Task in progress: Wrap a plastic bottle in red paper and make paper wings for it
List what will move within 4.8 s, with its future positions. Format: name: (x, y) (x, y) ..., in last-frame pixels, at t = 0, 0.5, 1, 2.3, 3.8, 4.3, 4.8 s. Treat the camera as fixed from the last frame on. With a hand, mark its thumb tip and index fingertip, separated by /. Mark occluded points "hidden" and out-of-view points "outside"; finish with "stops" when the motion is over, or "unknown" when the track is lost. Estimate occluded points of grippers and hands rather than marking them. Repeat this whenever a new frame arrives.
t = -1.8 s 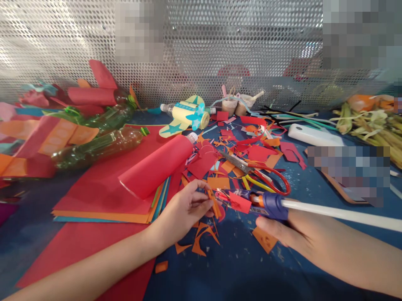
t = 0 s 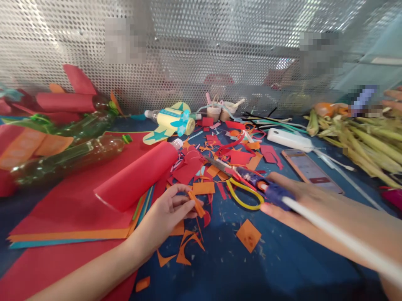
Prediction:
blue hot glue gun: (274, 193) (277, 172) (267, 152) (266, 158) stops
rolled orange paper strip: (197, 204) (196, 202) (196, 200) (210, 221) (214, 227) (210, 230) (212, 216)
left hand: (200, 200)/(191, 193) (201, 202)/(191, 193) (200, 200)/(186, 189) (207, 218)/(198, 213) (205, 232)/(211, 230) (205, 236)/(214, 234) (199, 221)/(204, 219)
right hand: (267, 206)/(259, 189) (294, 183)/(278, 170) (270, 157)/(269, 155) (219, 229)/(223, 233) (221, 232)/(219, 229) (221, 233)/(214, 235) (226, 216)/(224, 219)

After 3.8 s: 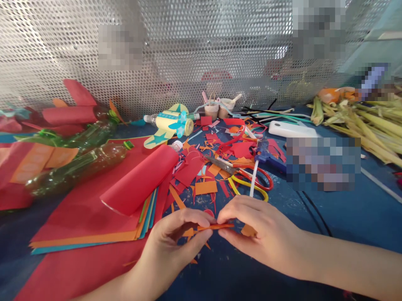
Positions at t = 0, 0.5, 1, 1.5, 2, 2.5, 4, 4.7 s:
rolled orange paper strip: (215, 227) (212, 230) (213, 215) (212, 216) (213, 222) (213, 215) (228, 172) (227, 182)
left hand: (207, 232)/(212, 229) (207, 235)/(215, 233) (201, 221)/(205, 219) (201, 220)/(207, 223) (205, 228)/(213, 232) (201, 222)/(207, 224) (191, 199)/(195, 193) (197, 204)/(204, 194)
right hand: (223, 231)/(220, 229) (223, 232)/(216, 234) (227, 215)/(225, 218) (223, 225)/(215, 217) (225, 226)/(216, 231) (226, 215)/(226, 218) (237, 179)/(230, 176) (231, 185)/(228, 183)

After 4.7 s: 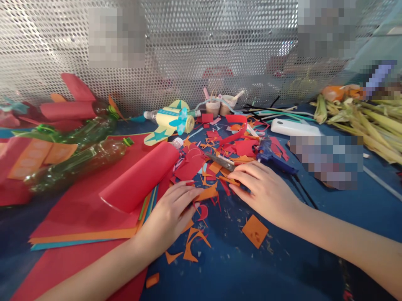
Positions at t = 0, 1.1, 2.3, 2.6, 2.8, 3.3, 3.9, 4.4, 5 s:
orange paper rectangle: (207, 193) (216, 226) stops
left hand: (197, 202)/(204, 192) (213, 230)/(214, 226) (215, 237)/(222, 242) (214, 237)/(220, 243) (213, 238)/(221, 243) (214, 233)/(217, 242) (217, 235)/(223, 242) (212, 234)/(217, 249) (216, 237)/(224, 246)
right hand: (232, 183)/(230, 181) (227, 232)/(230, 236) (232, 230)/(226, 235) (228, 232)/(230, 236) (230, 230)/(231, 236) (226, 231)/(229, 235) (223, 233)/(228, 236) (223, 234)/(228, 241) (228, 229)/(233, 239)

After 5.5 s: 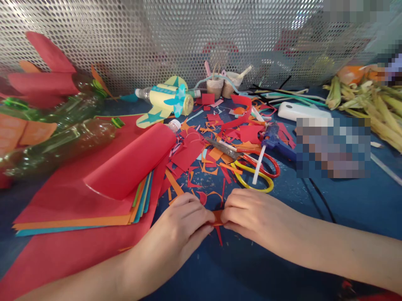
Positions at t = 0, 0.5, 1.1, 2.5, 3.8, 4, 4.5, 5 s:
left hand: (214, 223)/(219, 229) (213, 221)/(220, 229) (215, 225)/(219, 231) (213, 225)/(221, 225) (211, 222)/(218, 221) (211, 217)/(219, 219) (213, 214)/(217, 220) (216, 213)/(218, 219)
right hand: (223, 224)/(224, 228) (227, 221)/(225, 226) (226, 221)/(225, 223) (231, 215)/(229, 221) (229, 215)/(224, 219) (228, 213)/(223, 218) (225, 213)/(224, 215) (223, 211)/(225, 215)

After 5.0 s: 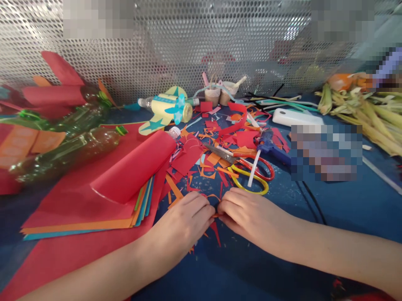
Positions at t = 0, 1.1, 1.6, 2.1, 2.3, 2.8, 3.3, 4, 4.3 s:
blue hot glue gun: (267, 143) (267, 143) (267, 143) (267, 143) (267, 140) (287, 121) (268, 122) (256, 128) (262, 129)
orange paper rectangle: (216, 215) (214, 187) (213, 190) (214, 185) (212, 185) (213, 186) (213, 186) (213, 186) (213, 172)
square red paper scrap: (246, 139) (246, 139) (246, 139) (246, 139) (246, 139) (264, 150) (242, 139) (235, 145) (230, 144)
left hand: (214, 215)/(216, 221) (209, 190)/(205, 171) (220, 194)/(221, 188) (218, 183)/(213, 185) (216, 182)/(212, 184) (216, 181)/(213, 185) (218, 183)/(214, 186) (217, 182)/(212, 183) (219, 169)/(213, 170)
right hand: (221, 214)/(223, 217) (222, 196)/(222, 194) (221, 197)/(221, 199) unknown

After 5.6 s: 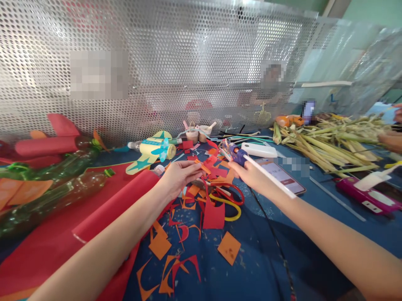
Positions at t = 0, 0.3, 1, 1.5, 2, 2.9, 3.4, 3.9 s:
blue hot glue gun: (238, 156) (237, 157) (218, 179) (218, 179) (218, 179) (219, 179) stops
orange paper rectangle: (203, 166) (202, 173) (198, 178) stops
left hand: (205, 165)/(202, 166) (206, 170)/(202, 171) (201, 176)/(198, 176) (203, 177)/(200, 176) (201, 177)/(196, 172) (198, 176)/(194, 172) stops
right hand: (228, 165)/(231, 164) (226, 166)/(232, 172) (216, 186)/(231, 197) (216, 186)/(227, 196) (216, 187)/(227, 195) (216, 186)/(230, 197) (217, 186)/(232, 197) (217, 185)/(233, 196)

